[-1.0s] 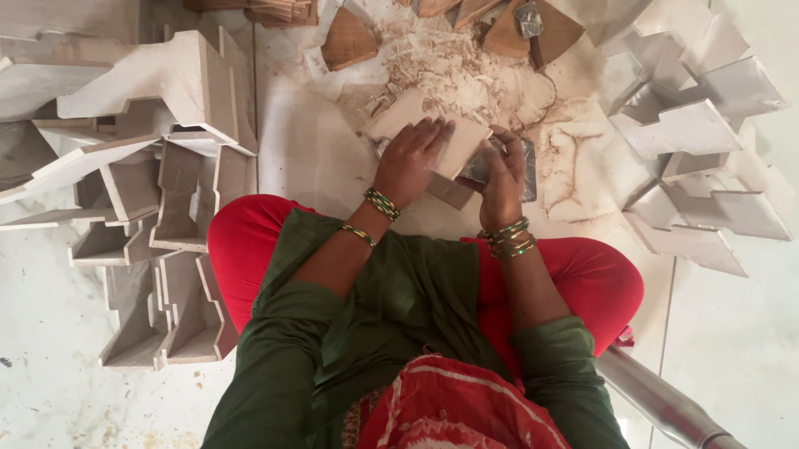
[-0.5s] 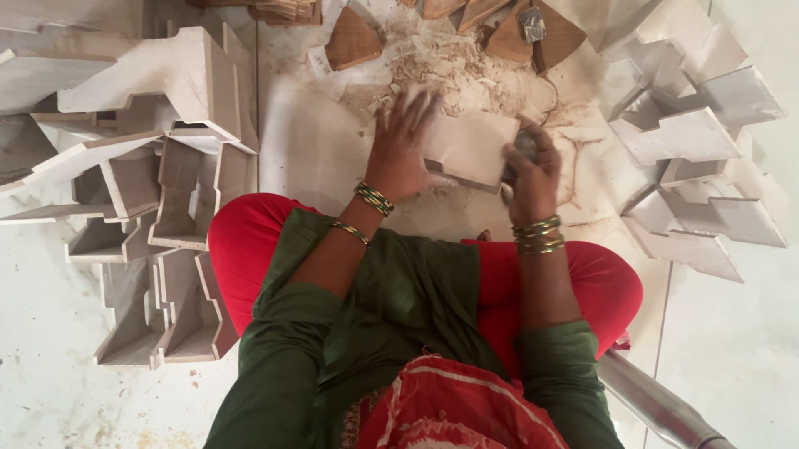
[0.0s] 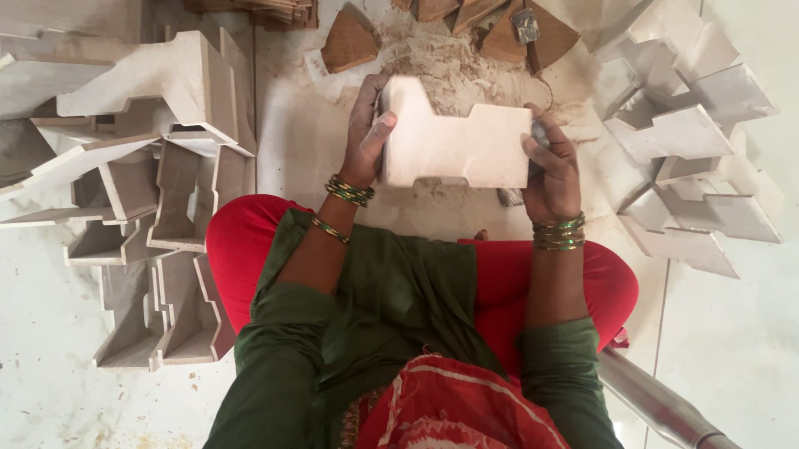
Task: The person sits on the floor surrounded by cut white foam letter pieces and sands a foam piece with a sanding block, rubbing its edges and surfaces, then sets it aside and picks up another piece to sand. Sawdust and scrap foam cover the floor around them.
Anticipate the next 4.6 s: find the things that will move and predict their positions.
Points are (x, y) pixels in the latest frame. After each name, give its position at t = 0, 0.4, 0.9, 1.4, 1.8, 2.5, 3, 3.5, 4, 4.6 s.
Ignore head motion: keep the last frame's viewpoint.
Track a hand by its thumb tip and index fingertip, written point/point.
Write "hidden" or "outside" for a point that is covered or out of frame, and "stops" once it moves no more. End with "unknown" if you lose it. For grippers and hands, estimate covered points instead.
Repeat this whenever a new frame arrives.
white notched holder piece: (454, 140) (441, 158) (437, 154) (430, 158) (424, 149) (437, 144) (438, 143) (446, 142) (429, 139) (427, 130)
small gray sandpaper piece: (538, 140) (513, 135) (435, 162) (434, 161) (428, 167) (444, 163) (447, 154) (454, 155) (418, 156) (424, 167)
left hand: (391, 118)/(394, 89) (397, 107)/(394, 127) (404, 115)/(405, 123) (424, 143)/(404, 136) (424, 144)/(395, 148) (444, 130)/(413, 133) (447, 125)/(414, 127) (452, 128)/(421, 133) (441, 176)/(414, 142) (425, 182)/(424, 152)
right hand: (523, 142)/(526, 108) (524, 129)/(530, 106) (432, 177)/(434, 161) (435, 174)/(432, 157) (428, 177)/(423, 157) (441, 163)/(438, 145) (441, 155)/(438, 124) (447, 145)/(448, 122) (431, 171)/(429, 141) (433, 186)/(423, 161)

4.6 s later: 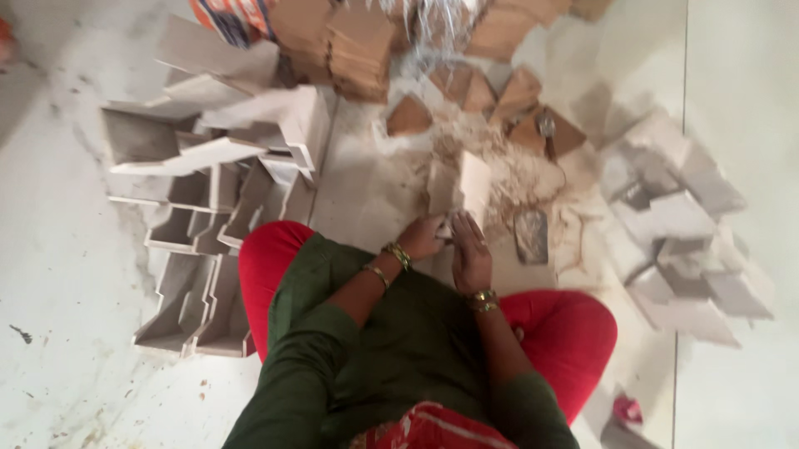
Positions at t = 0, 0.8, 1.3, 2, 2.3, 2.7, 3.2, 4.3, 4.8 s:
white notched holder piece: (459, 197) (456, 195) (452, 199) (450, 199) (452, 199) (452, 198) (455, 208) (460, 220) (459, 223)
small gray sandpaper piece: (454, 224) (473, 229) (464, 237) (478, 236) (442, 238) (447, 232) (466, 231) (484, 222) (477, 228)
left hand: (452, 240)/(454, 215) (454, 242)/(443, 235) (448, 247)/(435, 239) (451, 249)/(432, 242) (445, 245)/(438, 239) (452, 245)/(439, 238) (450, 259)/(443, 241) (445, 255)/(440, 229) (444, 258)/(440, 231)
right hand: (460, 243)/(455, 218) (473, 244)/(464, 223) (465, 254)/(456, 233) (476, 247)/(469, 229) (457, 252)/(447, 234) (457, 246)/(446, 229) (467, 249)/(454, 231) (481, 239)/(473, 217) (479, 242)/(470, 219)

